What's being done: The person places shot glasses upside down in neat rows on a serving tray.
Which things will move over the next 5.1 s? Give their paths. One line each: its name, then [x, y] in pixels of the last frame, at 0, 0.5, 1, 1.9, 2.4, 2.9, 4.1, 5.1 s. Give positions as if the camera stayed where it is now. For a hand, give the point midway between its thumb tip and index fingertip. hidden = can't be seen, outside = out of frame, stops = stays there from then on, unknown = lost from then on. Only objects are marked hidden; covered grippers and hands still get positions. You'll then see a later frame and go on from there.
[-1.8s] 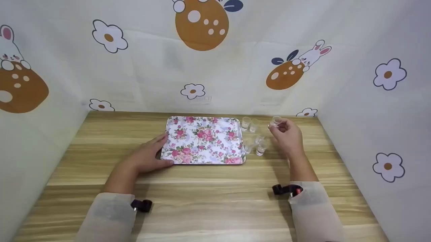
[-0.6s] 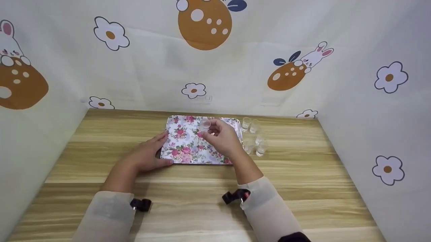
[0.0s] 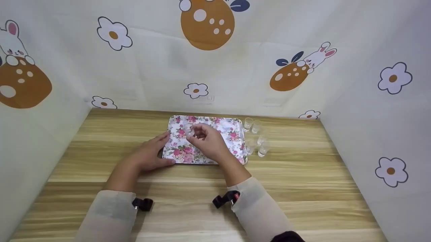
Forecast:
clear shot glass: [189, 130] [193, 137] [187, 145] stops
clear shot glass: [263, 151] [263, 151] [263, 151] [263, 151] [263, 151] [263, 151] [263, 151] [262, 140]
right hand: [185, 135] [184, 137] [182, 145] [194, 137] [228, 131] [255, 134] [259, 154] [257, 143]

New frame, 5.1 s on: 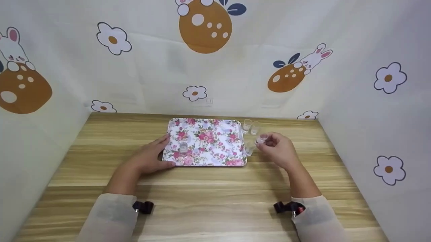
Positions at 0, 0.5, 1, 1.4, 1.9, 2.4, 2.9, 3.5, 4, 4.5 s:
clear shot glass: [261, 141] [234, 135] [207, 134] [196, 133] [194, 132] [195, 136] [198, 145] [194, 149] stops
right hand: [256, 144] [229, 142] [202, 139] [191, 140] [192, 138] [192, 138] [192, 147] [195, 138] [230, 131] [252, 128]

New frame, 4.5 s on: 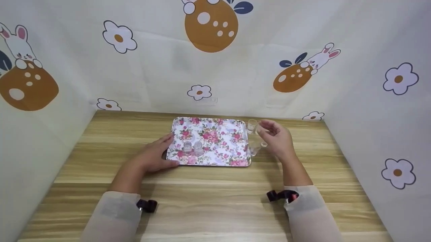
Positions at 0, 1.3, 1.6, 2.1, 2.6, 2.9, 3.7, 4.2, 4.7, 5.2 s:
clear shot glass: [265, 143] [267, 139] [268, 139] [271, 134] [266, 128] [250, 126] [217, 129] [213, 130] [215, 134] [210, 144]
right hand: [256, 128] [262, 140] [262, 143] [265, 135] [260, 130] [245, 130] [211, 136] [209, 135] [209, 135] [205, 145]

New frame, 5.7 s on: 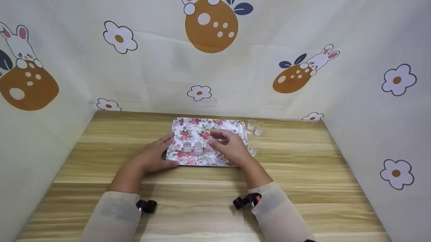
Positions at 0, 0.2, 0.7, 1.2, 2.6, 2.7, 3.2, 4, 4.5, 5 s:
clear shot glass: [254, 151] [254, 151] [254, 151] [254, 151] [257, 142] [258, 139] [245, 133] [227, 130] stops
right hand: [207, 140] [218, 136] [248, 134] [250, 140] [252, 147] [252, 145] [239, 138] [221, 135] stops

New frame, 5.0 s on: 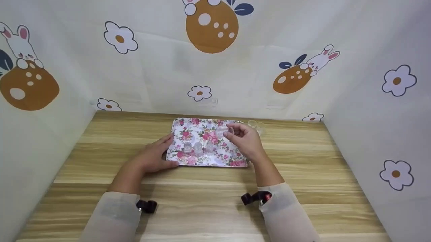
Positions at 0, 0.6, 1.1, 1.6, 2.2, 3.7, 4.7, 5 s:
clear shot glass: [225, 132] [224, 140] [221, 147] stops
clear shot glass: [261, 129] [261, 129] [261, 129] [261, 129] hidden [260, 130] [266, 124] [267, 122]
right hand: [222, 133] [219, 143] [217, 149] [226, 138] [255, 123] [258, 132] [262, 128] [263, 125]

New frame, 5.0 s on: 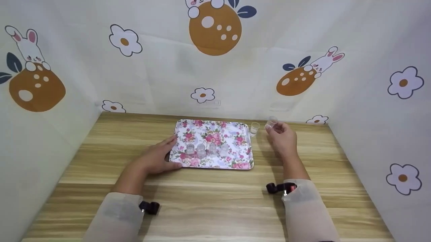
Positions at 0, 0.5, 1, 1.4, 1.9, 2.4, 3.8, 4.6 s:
clear shot glass: [271, 124] [259, 125] [245, 127] [242, 127] [239, 133] [239, 139] [234, 152] [234, 152]
right hand: [266, 127] [255, 128] [242, 134] [239, 134] [238, 132] [234, 142] [251, 135] [257, 133]

